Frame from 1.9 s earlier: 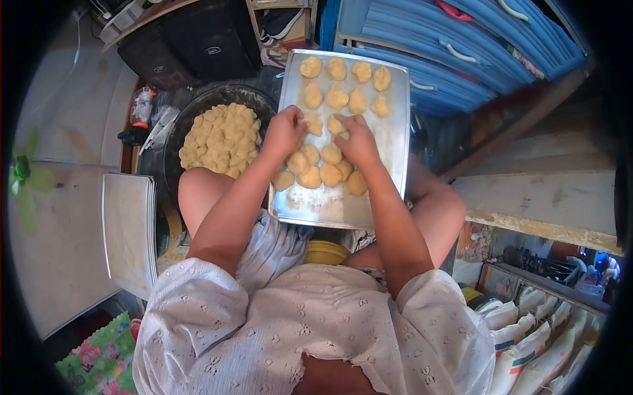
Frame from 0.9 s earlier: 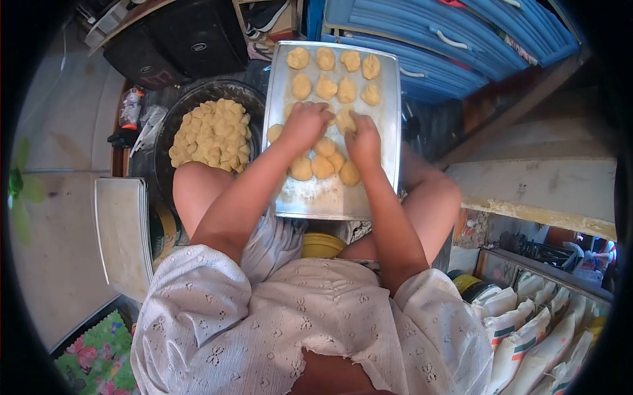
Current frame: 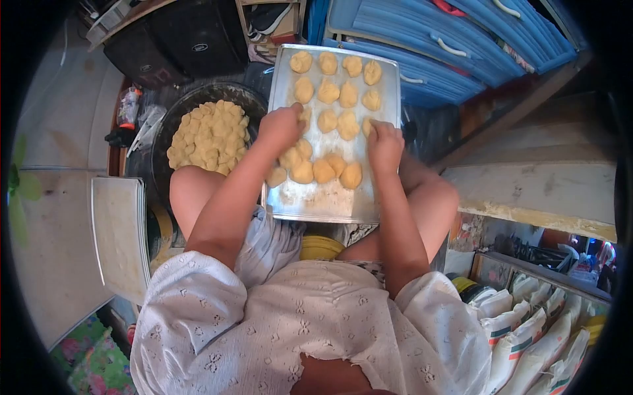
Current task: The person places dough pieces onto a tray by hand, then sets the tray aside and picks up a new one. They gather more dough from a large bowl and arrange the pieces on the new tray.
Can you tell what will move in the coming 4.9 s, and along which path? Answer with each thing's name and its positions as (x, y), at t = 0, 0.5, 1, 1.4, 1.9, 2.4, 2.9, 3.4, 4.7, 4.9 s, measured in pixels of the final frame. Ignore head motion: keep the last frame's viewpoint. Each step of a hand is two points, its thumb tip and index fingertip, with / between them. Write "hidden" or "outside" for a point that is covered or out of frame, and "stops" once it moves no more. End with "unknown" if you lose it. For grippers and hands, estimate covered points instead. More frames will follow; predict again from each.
dough piece: hidden hidden hidden hidden (325, 177) (324, 147) (326, 153) (329, 153) (323, 154) (323, 154)
dough piece: hidden hidden hidden hidden hidden hidden (344, 175) (351, 161) stops
dough piece: hidden hidden hidden hidden hidden hidden hidden (354, 191) (372, 164) (372, 164)
left hand: (303, 127)/(297, 115) (320, 130)/(325, 122) (324, 126)/(327, 123) (320, 122)/(324, 112) (292, 151)/(289, 143) (294, 149)/(287, 139) (325, 165)/(326, 149) (330, 163)/(331, 148) (343, 98)/(346, 98) (350, 104)/(350, 103)
right hand: (371, 133)/(373, 122) (344, 135)/(349, 120) (346, 128)/(345, 116) (355, 124)/(353, 112) (325, 186)/(325, 163) (318, 155)/(330, 141) (342, 187)/(344, 168) (351, 195)/(357, 179) (370, 107)/(373, 92) (371, 107)/(376, 93)

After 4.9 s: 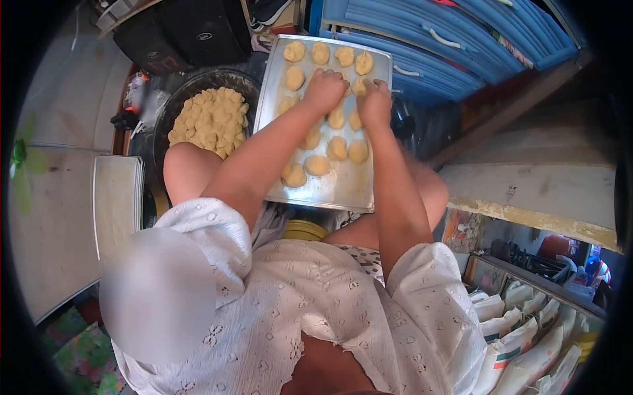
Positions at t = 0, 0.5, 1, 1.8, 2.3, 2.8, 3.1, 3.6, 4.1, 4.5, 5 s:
dough piece: (294, 175) (282, 168) (292, 168) (308, 170) (298, 176) stops
dough piece: (316, 165) (316, 165) (315, 178) (330, 171) hidden hidden hidden (325, 176) stops
dough piece: hidden (323, 169) (347, 183) stops
dough piece: hidden hidden (260, 165) (260, 165) (265, 166) (282, 167) (281, 169) (284, 168) (282, 170) stops
left hand: (339, 92)/(340, 91) (276, 184)/(279, 159) (307, 185)/(308, 164) (303, 179)/(303, 168) (266, 169)/(261, 156) (278, 165)/(271, 159) (278, 175)/(273, 163) (291, 176)/(288, 156) (299, 186)/(306, 177) (280, 147)/(285, 131) (290, 116)/(295, 105)
right hand: (360, 95)/(366, 82) (324, 177)/(325, 161) (314, 192)/(317, 179) (331, 175)/(331, 167) (300, 183)/(295, 165) (300, 183)/(298, 167) (301, 183)/(302, 175) (337, 162)/(337, 152) (325, 181)/(327, 167) (351, 155)/(358, 138) (352, 121)/(354, 106)

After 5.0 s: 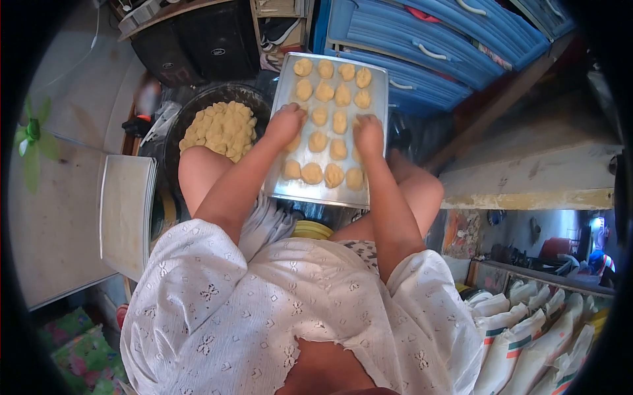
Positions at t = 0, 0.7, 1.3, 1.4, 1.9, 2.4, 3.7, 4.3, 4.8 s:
left hand: (300, 123)/(304, 114) (315, 122)/(317, 117) (308, 104)/(301, 85) (309, 103)/(302, 85) (325, 117)/(322, 98) (325, 139)/(323, 117) (316, 178)/(320, 150) unknown
right hand: (354, 128)/(356, 115) (335, 126)/(337, 117) (311, 108)/(314, 92) (312, 108)/(315, 91) (332, 112)/(339, 94) (326, 136)/(332, 114) (329, 182)/(337, 156) (352, 170)/(360, 149) (229, 133)/(236, 101)

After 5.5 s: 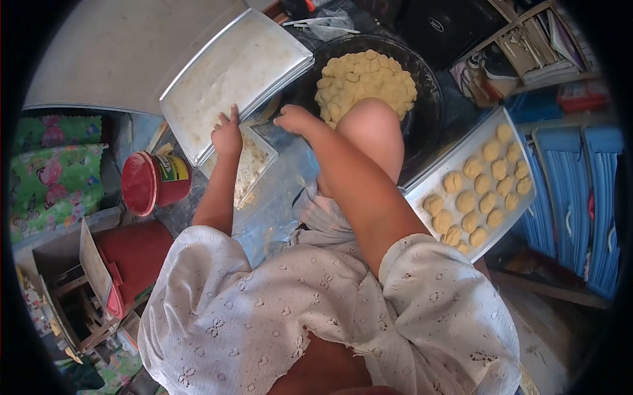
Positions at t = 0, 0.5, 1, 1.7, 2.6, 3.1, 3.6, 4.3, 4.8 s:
metal baking tray: (233, 81) (249, 89) (271, 84) (466, 186) (473, 194) (478, 188) (481, 182) stops
left hand: (230, 126)/(232, 105) (259, 130)/(242, 108) (257, 164)/(260, 156) (394, 159)/(399, 134) (425, 177)/(421, 170) (441, 194)/(450, 159) (412, 64)/(407, 47) (334, 90)/(318, 84) (341, 91)/(328, 85)
right hand: (274, 124)/(282, 114) (278, 103)/(280, 110) (281, 95)/(282, 98) (504, 237)/(503, 222) (496, 239)/(504, 239) (478, 201)/(502, 200) (442, 85)/(466, 70) (366, 93)/(378, 77) (357, 110)/(362, 95)

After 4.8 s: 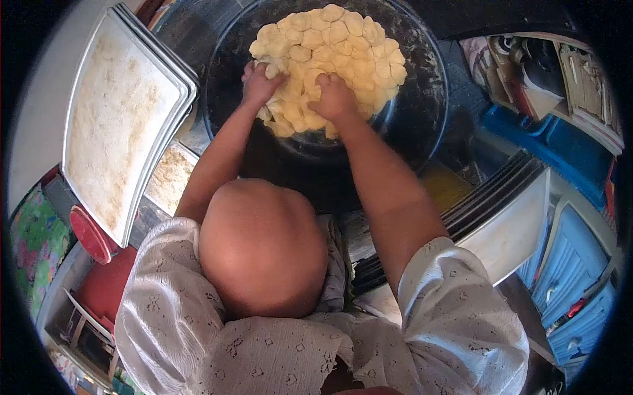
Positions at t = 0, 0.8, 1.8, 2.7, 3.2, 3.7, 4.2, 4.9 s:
clump of dough pieces: hidden (312, 118) (299, 143) (307, 150) (320, 117) (496, 317) (456, 276) (444, 278)
left hand: (285, 76)/(265, 65) (282, 97)/(251, 78) (290, 128)/(298, 132) (309, 155)/(298, 130) (333, 131)/(337, 107) (496, 368)/(518, 325) (444, 300)/(469, 269) (538, 219)/(550, 206)
right hand: (310, 108)/(318, 80) (357, 106)/(378, 107) (311, 123)/(333, 113) (302, 161)/(323, 133) (330, 134)/(349, 95) (491, 340)/(526, 307) (445, 308)/(472, 293) (519, 236)/(540, 230)

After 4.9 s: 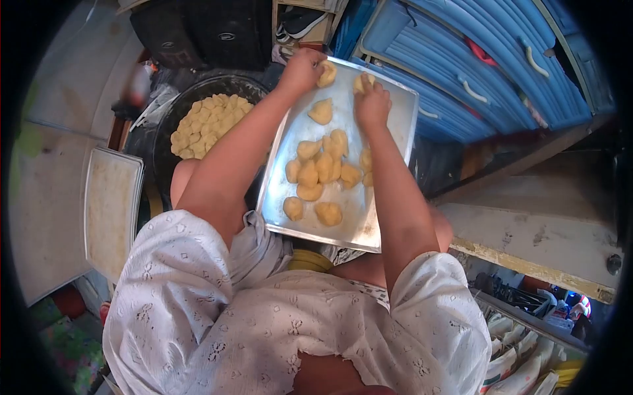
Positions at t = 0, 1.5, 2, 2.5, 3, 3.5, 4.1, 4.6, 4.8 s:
dough piece: (321, 112) hidden (361, 85) (357, 83) stops
dough piece: (363, 84) (378, 93) stops
dough piece: hidden (371, 158) (398, 97) stops
dough piece: hidden hidden hidden hidden (333, 145) (320, 104) (320, 104) (317, 103) (315, 103)
dough piece: hidden (338, 141) (338, 141) (338, 141) (340, 143) (339, 106) (342, 108) (346, 109) hidden
dough piece: (349, 175) (349, 175) (349, 175) (349, 175) (349, 175) (349, 175) (349, 175) (358, 166) (397, 127)
left hand: (324, 70)/(323, 57) (369, 98)/(374, 90) (361, 90)/(363, 78) (352, 89)/(356, 84) (337, 155)/(344, 128) (317, 108)/(320, 99) (317, 109)/(322, 100) (340, 118)/(345, 106) (355, 117)/(359, 106)
right hand: (362, 96)/(367, 74) (369, 163)/(365, 146) (391, 102)/(399, 91) (382, 99)/(392, 82) (351, 145)/(341, 123) (336, 120)/(336, 100) (372, 130)/(371, 112) (363, 180)/(354, 162) (392, 132)/(400, 117)

